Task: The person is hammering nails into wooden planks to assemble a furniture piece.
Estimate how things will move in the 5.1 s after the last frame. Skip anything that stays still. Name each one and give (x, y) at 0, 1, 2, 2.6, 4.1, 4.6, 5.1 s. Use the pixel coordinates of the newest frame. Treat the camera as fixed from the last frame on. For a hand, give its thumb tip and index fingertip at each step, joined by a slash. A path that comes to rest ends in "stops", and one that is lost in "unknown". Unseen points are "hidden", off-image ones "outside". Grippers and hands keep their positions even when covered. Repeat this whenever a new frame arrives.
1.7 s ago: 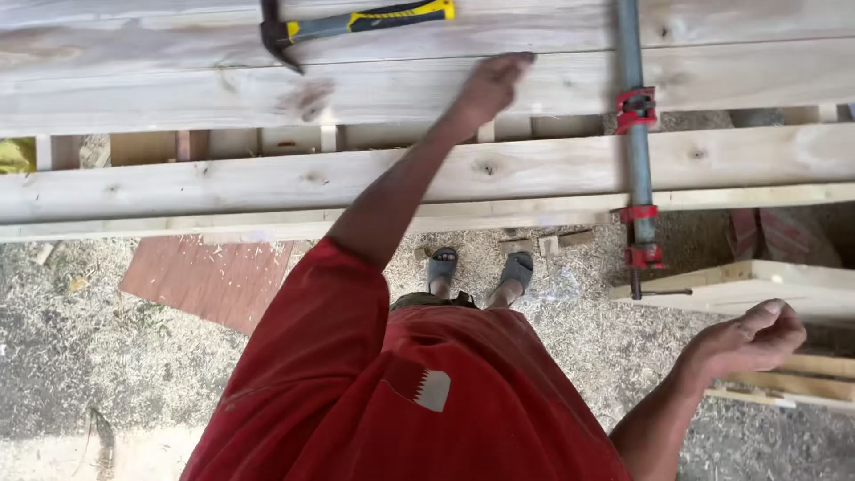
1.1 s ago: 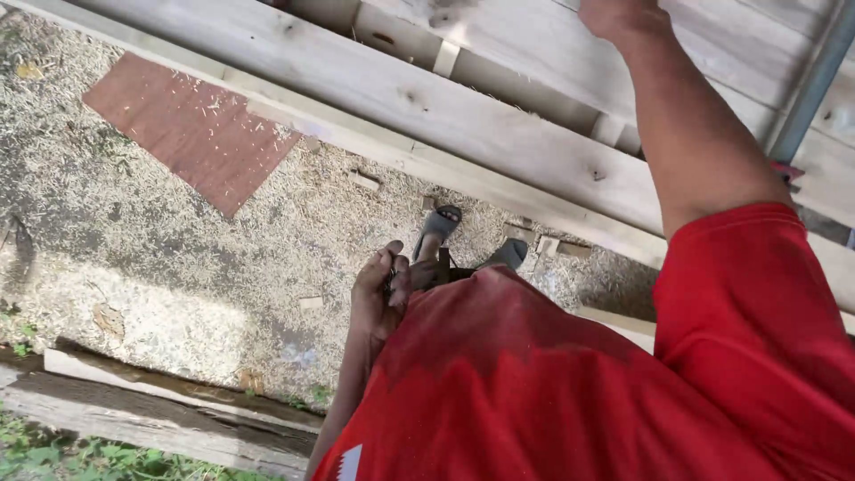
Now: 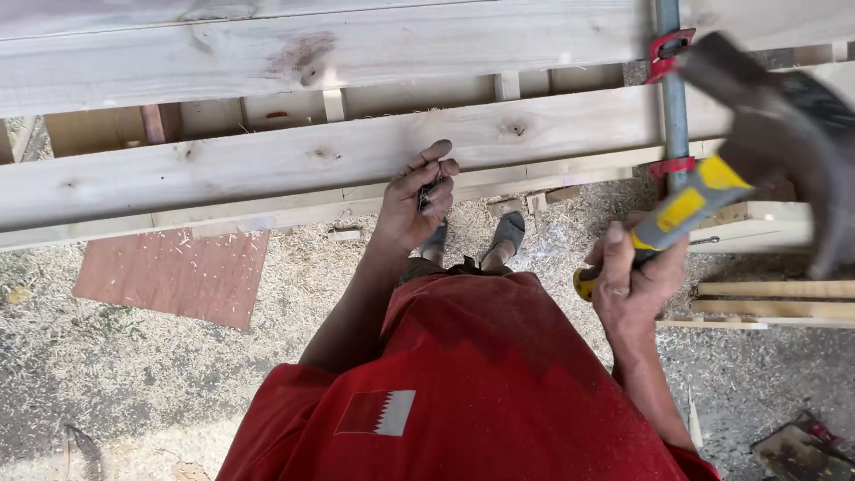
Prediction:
yellow and grey claw hammer: (688, 203) (632, 184) (668, 200) outside outside outside outside
handful of nails: (429, 192) (418, 205) (591, 275) hidden hidden hidden hidden
left hand: (432, 168)/(444, 148) (419, 184)/(434, 167) (604, 268)/(646, 244) (729, 171)/(737, 170) (651, 111)/(636, 117) (647, 119)/(635, 124) (664, 111)/(652, 112)
right hand: (615, 224)/(625, 218) (601, 232)/(608, 238) (628, 260)/(638, 258) (745, 151)/(777, 141) outside (834, 158)/(849, 95) outside

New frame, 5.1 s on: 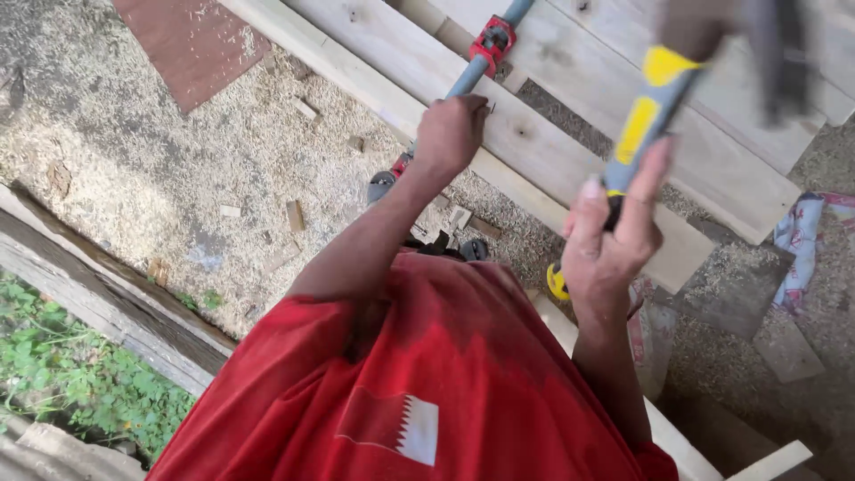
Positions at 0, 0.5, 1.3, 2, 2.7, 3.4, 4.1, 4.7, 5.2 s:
yellow and grey claw hammer: (641, 130) (550, 43) (518, 135) (588, 197) (807, 343) (765, 329) (720, 309) (851, 378) (807, 364)
left hand: (483, 101)/(481, 101) (328, 56)/(341, 58) (323, 59)/(331, 51) (530, 210)/(568, 184) (635, 281)/(652, 288) (671, 244)/(672, 246) (665, 237)/(668, 236) (639, 201)/(648, 194) (632, 201)/(642, 191)
right hand: (594, 172)/(671, 119) (522, 103)/(591, 44) (505, 190)/(544, 150) (539, 224)/(555, 219) (695, 334)/(713, 332) (681, 331)/(695, 324) (670, 332)/(678, 344) (769, 376)/(748, 361) (725, 343)/(715, 341)

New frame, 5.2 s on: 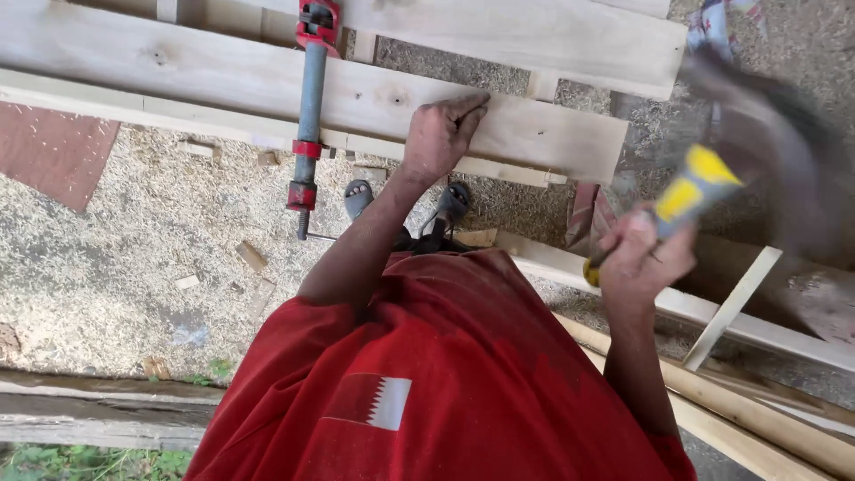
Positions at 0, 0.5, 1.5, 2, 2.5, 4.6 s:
yellow and grey claw hammer: (684, 198) (668, 208) (570, 123) (638, 99) (638, 99) hidden
left hand: (480, 115)/(485, 100) (478, 108)/(483, 92) (474, 156)/(476, 141) (471, 196)/(489, 178) (267, 227)/(296, 201) outside/(53, 119)
right hand: (621, 210)/(618, 211) (622, 211)/(623, 205) (561, 140)/(578, 120) (586, 202)/(588, 189) (434, 244)/(430, 243) (473, 191)/(476, 177)

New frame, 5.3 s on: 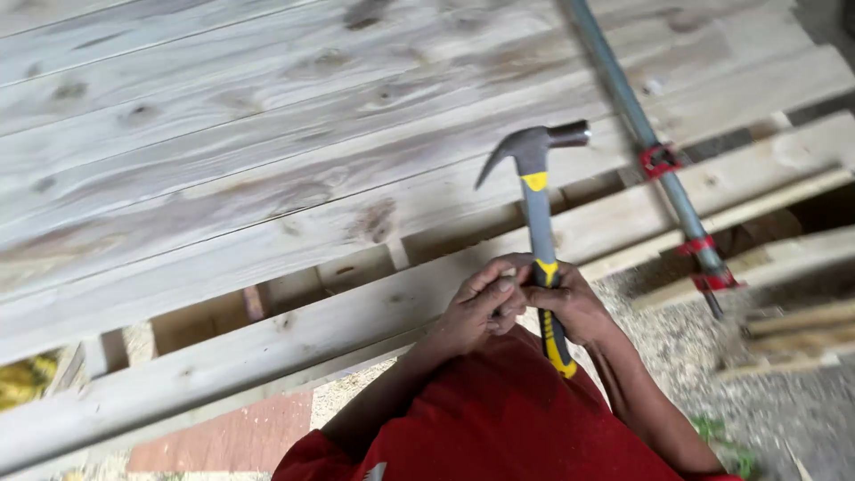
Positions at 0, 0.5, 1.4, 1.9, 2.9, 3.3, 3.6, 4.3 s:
yellow and grey claw hammer: (540, 227) (587, 167) (424, 176) (421, 204) (403, 214) (411, 191) (419, 188) (419, 188)
pale plank with a reddish knot: (387, 214) (387, 214) (347, 238) (350, 241) (394, 244) (394, 242) (399, 237) (395, 233)
left hand: (504, 281)/(523, 274) (449, 269)/(462, 272) (300, 202)/(294, 204) (296, 227)/(295, 230) (275, 239)/(270, 243) (265, 240)/(263, 241) (269, 234)/(267, 239) (267, 232)/(260, 241)
right hand: (521, 300)/(517, 291) (548, 249)/(559, 243) (438, 218)/(439, 185) (444, 233)/(440, 209) (430, 235)/(428, 213) (434, 215)/(447, 184) outside/(841, 288) (717, 331)/(668, 311)

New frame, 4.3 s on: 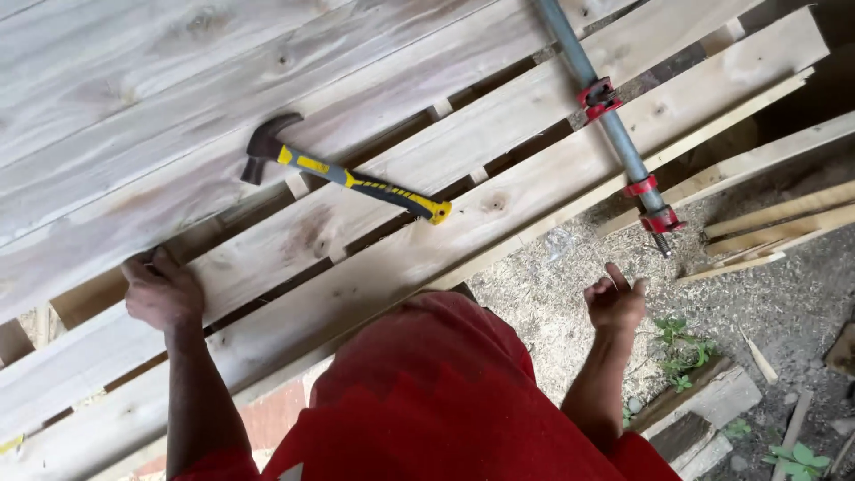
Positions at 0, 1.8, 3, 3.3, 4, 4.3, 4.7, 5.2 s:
yellow and grey claw hammer: (331, 172) (331, 172) (367, 176) (397, 196) (415, 257) (408, 260) (492, 239) (497, 247)
pale plank with a reddish knot: (321, 224) (305, 258) (275, 270) (249, 273) (249, 273) (249, 273) (311, 262) (325, 249)
left hand: (158, 261)/(152, 272) (155, 268)/(148, 271) (352, 230)/(349, 227) (354, 226)/(354, 222) (357, 234)/(354, 227) (355, 235)/(353, 229) (268, 238)/(254, 258) (272, 240)/(249, 265)
right hand: (650, 280)/(606, 265) (557, 159)/(561, 149) (399, 205)/(411, 182) (415, 246)/(426, 222) (431, 288)/(445, 275) (434, 289)/(445, 278) (490, 273)/(499, 275) (496, 280)/(506, 285)

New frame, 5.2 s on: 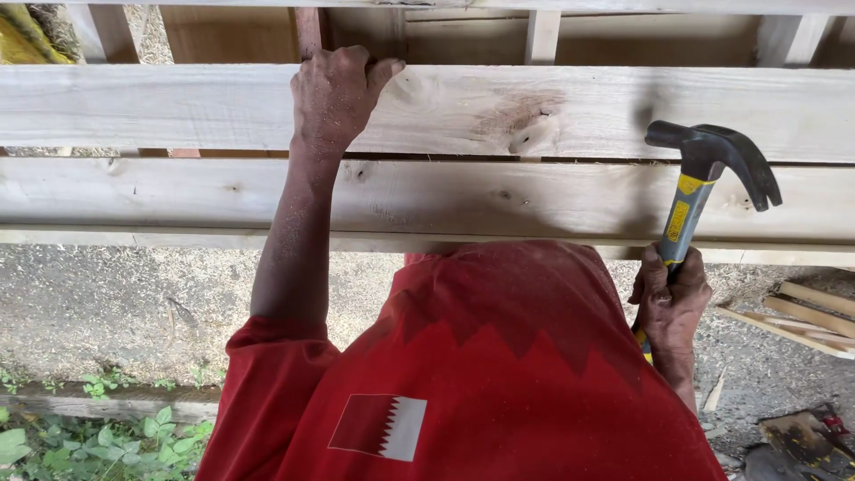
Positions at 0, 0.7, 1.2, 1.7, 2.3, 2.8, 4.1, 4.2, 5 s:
yellow and grey claw hammer: (684, 216) (695, 192) (706, 226) (642, 190) stops
pale plank with a reddish knot: (448, 111) (419, 147) stops
pale plank with wavy grain: (433, 29) (433, 29) (433, 29) (370, 15) outside (414, 37) (418, 32) (420, 65) (420, 65)
left hand: (403, 72)/(359, 92) (353, 8)/outside (305, 68)/outside (347, 86)/(336, 16) (333, 52)/outside unknown
right hand: (651, 251)/(653, 259) (667, 247)/(678, 245) (705, 216)/(755, 192) (573, 16)/outside outside (598, 21)/outside (587, 17)/outside outside outside

